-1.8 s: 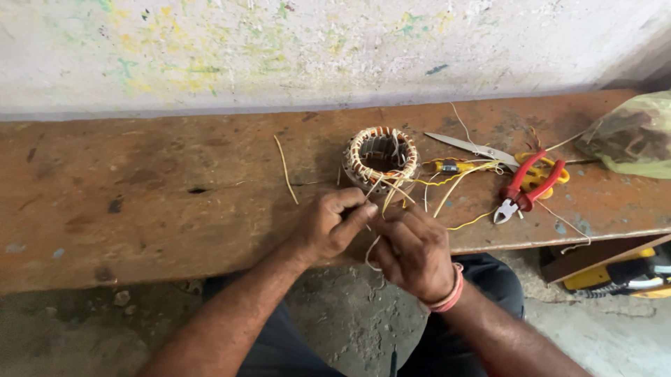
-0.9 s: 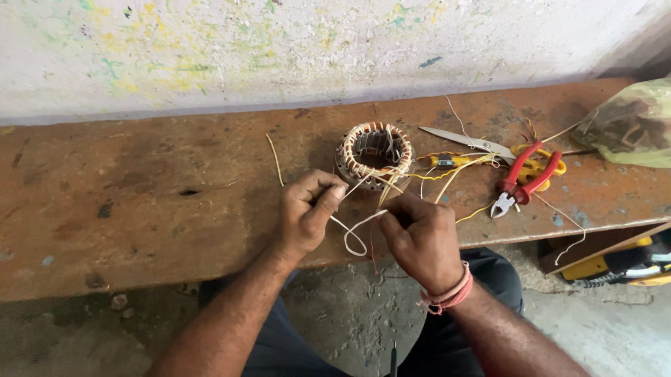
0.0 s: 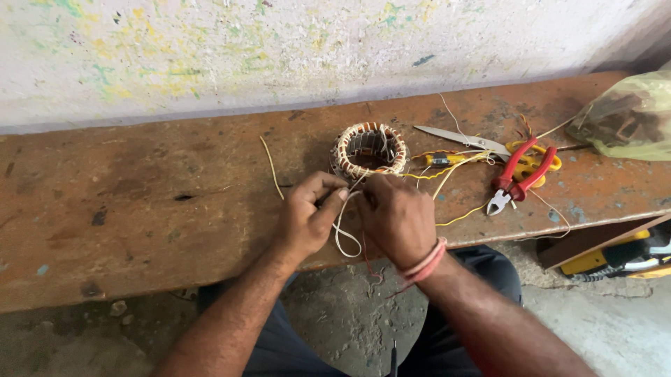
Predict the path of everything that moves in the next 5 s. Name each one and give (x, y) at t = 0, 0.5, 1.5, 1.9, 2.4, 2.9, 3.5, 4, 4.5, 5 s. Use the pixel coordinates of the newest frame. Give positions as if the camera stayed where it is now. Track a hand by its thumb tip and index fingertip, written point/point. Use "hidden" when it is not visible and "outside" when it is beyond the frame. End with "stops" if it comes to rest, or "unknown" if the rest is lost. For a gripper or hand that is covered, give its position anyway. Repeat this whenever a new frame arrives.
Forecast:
white binding string: (339, 230) (351, 214) (362, 176) (365, 178) (366, 204) (374, 204) (372, 207) (370, 205) (377, 216) (428, 135)
left hand: (344, 193)/(345, 190) (352, 197)/(344, 195) (354, 207)/(351, 203) (356, 213)/(349, 210) (350, 189)/(358, 164) (367, 188)/(367, 181) (372, 184)/(370, 181) (376, 188)/(370, 184) (381, 193)/(377, 185) (384, 191)/(385, 185)
right hand: (357, 196)/(367, 192) (372, 156)/(362, 151) (388, 125)/(385, 123) (396, 168)/(394, 155) (385, 209)/(380, 194) (389, 193)/(388, 190) (380, 210)/(380, 205) (376, 237)/(367, 211) (405, 170)/(388, 153) (468, 94)/(459, 92)

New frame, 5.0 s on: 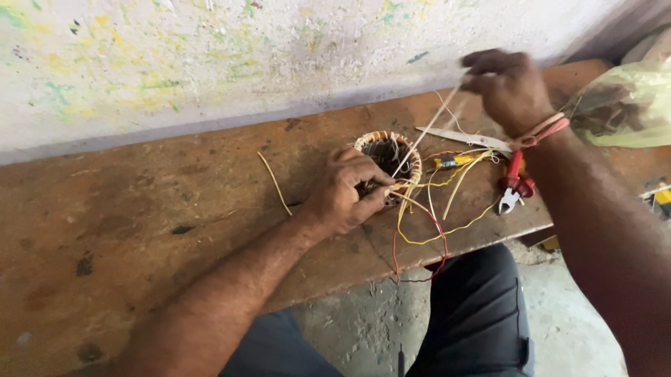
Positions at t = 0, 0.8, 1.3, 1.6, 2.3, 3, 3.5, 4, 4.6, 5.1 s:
white binding string: (425, 133) (404, 155) (376, 170) (380, 172) (375, 167) stops
wound motor stator with lead wires: (386, 165) (378, 164) (378, 170) (377, 169) (376, 168) stops
left hand: (387, 194)/(387, 187) (370, 192)/(374, 184) (375, 221)/(370, 187) (375, 220)/(372, 188) (377, 214)/(366, 170) (366, 212)/(362, 182) (353, 187)/(356, 180) (363, 225)/(360, 179) (364, 197)/(363, 180) (364, 190)/(357, 188)
right hand: (460, 89)/(451, 87) (430, 123)/(410, 134) (371, 107)/(382, 128) (371, 115)/(384, 135) (381, 100)/(388, 119) (376, 105)/(386, 123) (377, 108)/(385, 126) (377, 103)/(385, 122) stops

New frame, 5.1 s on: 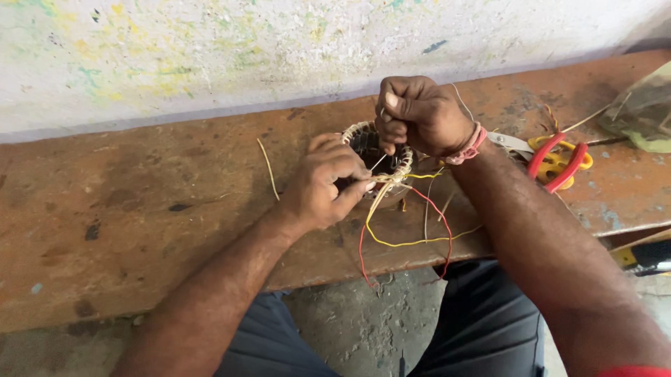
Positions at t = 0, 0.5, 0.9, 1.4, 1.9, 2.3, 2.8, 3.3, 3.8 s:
white binding string: (379, 162) (378, 198) (376, 196) (376, 197) (374, 206) (400, 249) (460, 207) (408, 230) (375, 228)
left hand: (367, 185)/(360, 182) (370, 184)/(357, 181) (366, 187)/(367, 169) (370, 180)/(364, 177) (362, 204)/(367, 196) (379, 242)/(378, 237) (376, 233)/(382, 225) (376, 223)/(378, 212) (376, 218)/(379, 215)
right hand: (388, 94)/(395, 116) (361, 222)/(374, 225) (354, 234)/(360, 233) (357, 229)/(364, 231) (366, 258)/(365, 254) (430, 268)/(430, 261) (569, 183)/(573, 183) (466, 221)/(464, 214) (388, 236)/(386, 235)

